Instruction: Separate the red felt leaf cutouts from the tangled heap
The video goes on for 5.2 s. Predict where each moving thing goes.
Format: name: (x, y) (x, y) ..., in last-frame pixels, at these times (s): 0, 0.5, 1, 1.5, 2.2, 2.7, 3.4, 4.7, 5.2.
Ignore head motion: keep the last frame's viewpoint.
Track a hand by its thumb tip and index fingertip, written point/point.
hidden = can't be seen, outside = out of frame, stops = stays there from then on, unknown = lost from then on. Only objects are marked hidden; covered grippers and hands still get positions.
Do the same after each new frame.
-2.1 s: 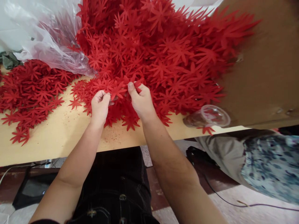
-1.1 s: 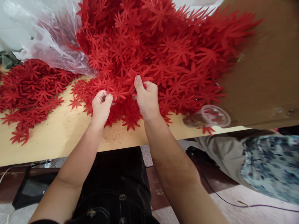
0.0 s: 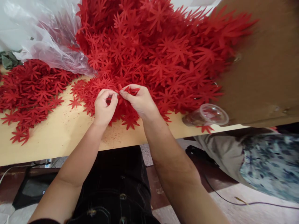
small stack of red felt leaves: (118, 93) (117, 91) (127, 85) (125, 84) (113, 90) (125, 80) (114, 85) (109, 89) (112, 87)
left hand: (116, 94)/(117, 98) (117, 95)/(117, 94) (105, 88)/(102, 96) (110, 91)/(104, 81) (108, 89)/(109, 88) (102, 85)/(99, 83) (114, 89)/(113, 89) (110, 89)/(109, 86) (105, 86)/(109, 86)
right hand: (117, 90)/(123, 96) (118, 84)/(121, 97) (127, 79)/(126, 90) (131, 75)/(120, 85) (112, 88)/(116, 87) (124, 78)/(122, 72) (115, 78)/(121, 92) (109, 87)/(109, 86) (113, 89)/(114, 88)

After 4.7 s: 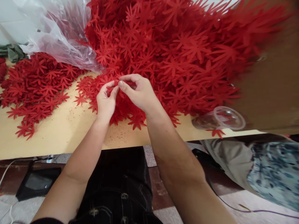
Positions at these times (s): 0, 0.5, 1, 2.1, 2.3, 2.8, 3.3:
small stack of red felt leaves: (117, 85) (120, 83) (123, 83) hidden hidden hidden hidden
small stack of red felt leaves: hidden hidden hidden hidden hidden (54, 87) (116, 101)
left hand: (118, 86)/(117, 82) (114, 82)/(116, 83) (123, 86)/(118, 79) (98, 94)/(103, 88) (71, 100)/(72, 93) (53, 91)/(58, 86) (112, 99)/(116, 89)
right hand: (118, 84)/(118, 82) (121, 86)/(123, 85) (122, 80)/(126, 85) (134, 123)/(137, 110) (141, 120)/(142, 111) (147, 116)/(146, 109) (117, 105)/(115, 96)

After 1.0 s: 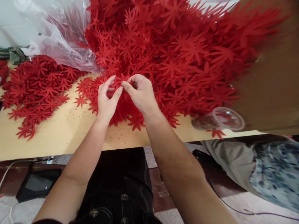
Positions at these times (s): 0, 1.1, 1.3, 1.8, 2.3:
small stack of red felt leaves: hidden hidden hidden (55, 89) (116, 102)
left hand: (122, 87)/(118, 81) (98, 95)/(103, 90) (71, 101)/(72, 94) (53, 92)/(58, 87) (112, 100)/(116, 90)
right hand: (121, 81)/(126, 86) (133, 124)/(137, 111) (140, 121)/(141, 112) (146, 117)/(146, 110) (117, 106)/(114, 97)

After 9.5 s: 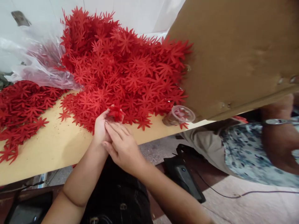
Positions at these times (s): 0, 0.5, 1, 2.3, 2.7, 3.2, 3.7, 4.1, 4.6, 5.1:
small stack of red felt leaves: (115, 114) hidden hidden (127, 114) (123, 115) (113, 113) (116, 107) (124, 107) (117, 110) (116, 112)
left hand: (110, 110)/(113, 108) (112, 109)/(118, 102) (107, 106)/(132, 101) (125, 117)/(125, 117) (118, 116)/(118, 116) (109, 113)/(108, 113) (117, 113)/(113, 107) (106, 107)/(102, 108) (114, 112)/(111, 108) (111, 109)/(107, 109)
right hand: (108, 141)/(107, 124) (117, 108)/(114, 93) (120, 107)/(119, 86) (127, 113)/(127, 112) (134, 91)/(130, 98) (117, 99)/(116, 94) (117, 108)/(117, 114) (120, 106)/(120, 107) (117, 110)/(118, 110) (119, 115)/(120, 114)

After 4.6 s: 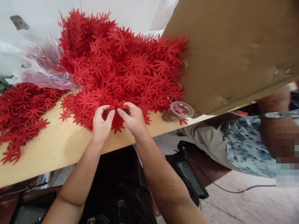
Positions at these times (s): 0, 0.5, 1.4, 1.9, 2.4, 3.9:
small stack of red felt leaves: (116, 108) (115, 110) (118, 103) (129, 101) (126, 104) (125, 112)
left hand: (113, 110)/(110, 107) (110, 107)/(107, 108) (116, 111)/(112, 105) (90, 94)/(89, 90) (100, 107)/(101, 101) (94, 90)/(90, 96)
right hand: (117, 108)/(118, 108) (119, 113)/(119, 112) (117, 102)/(117, 102) (130, 95)/(128, 104) (127, 99)/(128, 109) (125, 108)/(124, 110)

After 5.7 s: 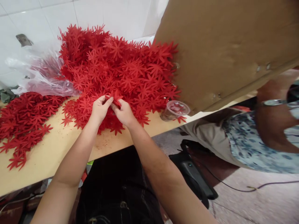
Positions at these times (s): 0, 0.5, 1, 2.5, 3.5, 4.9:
small stack of red felt leaves: (115, 99) (106, 98) (98, 101) (113, 101) (112, 99) (106, 103)
left hand: (113, 98)/(112, 100) (99, 98)/(96, 99) (99, 99)/(98, 103) (95, 99)/(96, 100) (106, 101)/(107, 100) (104, 100)/(103, 107)
right hand: (110, 103)/(109, 103) (109, 96)/(111, 97) unknown

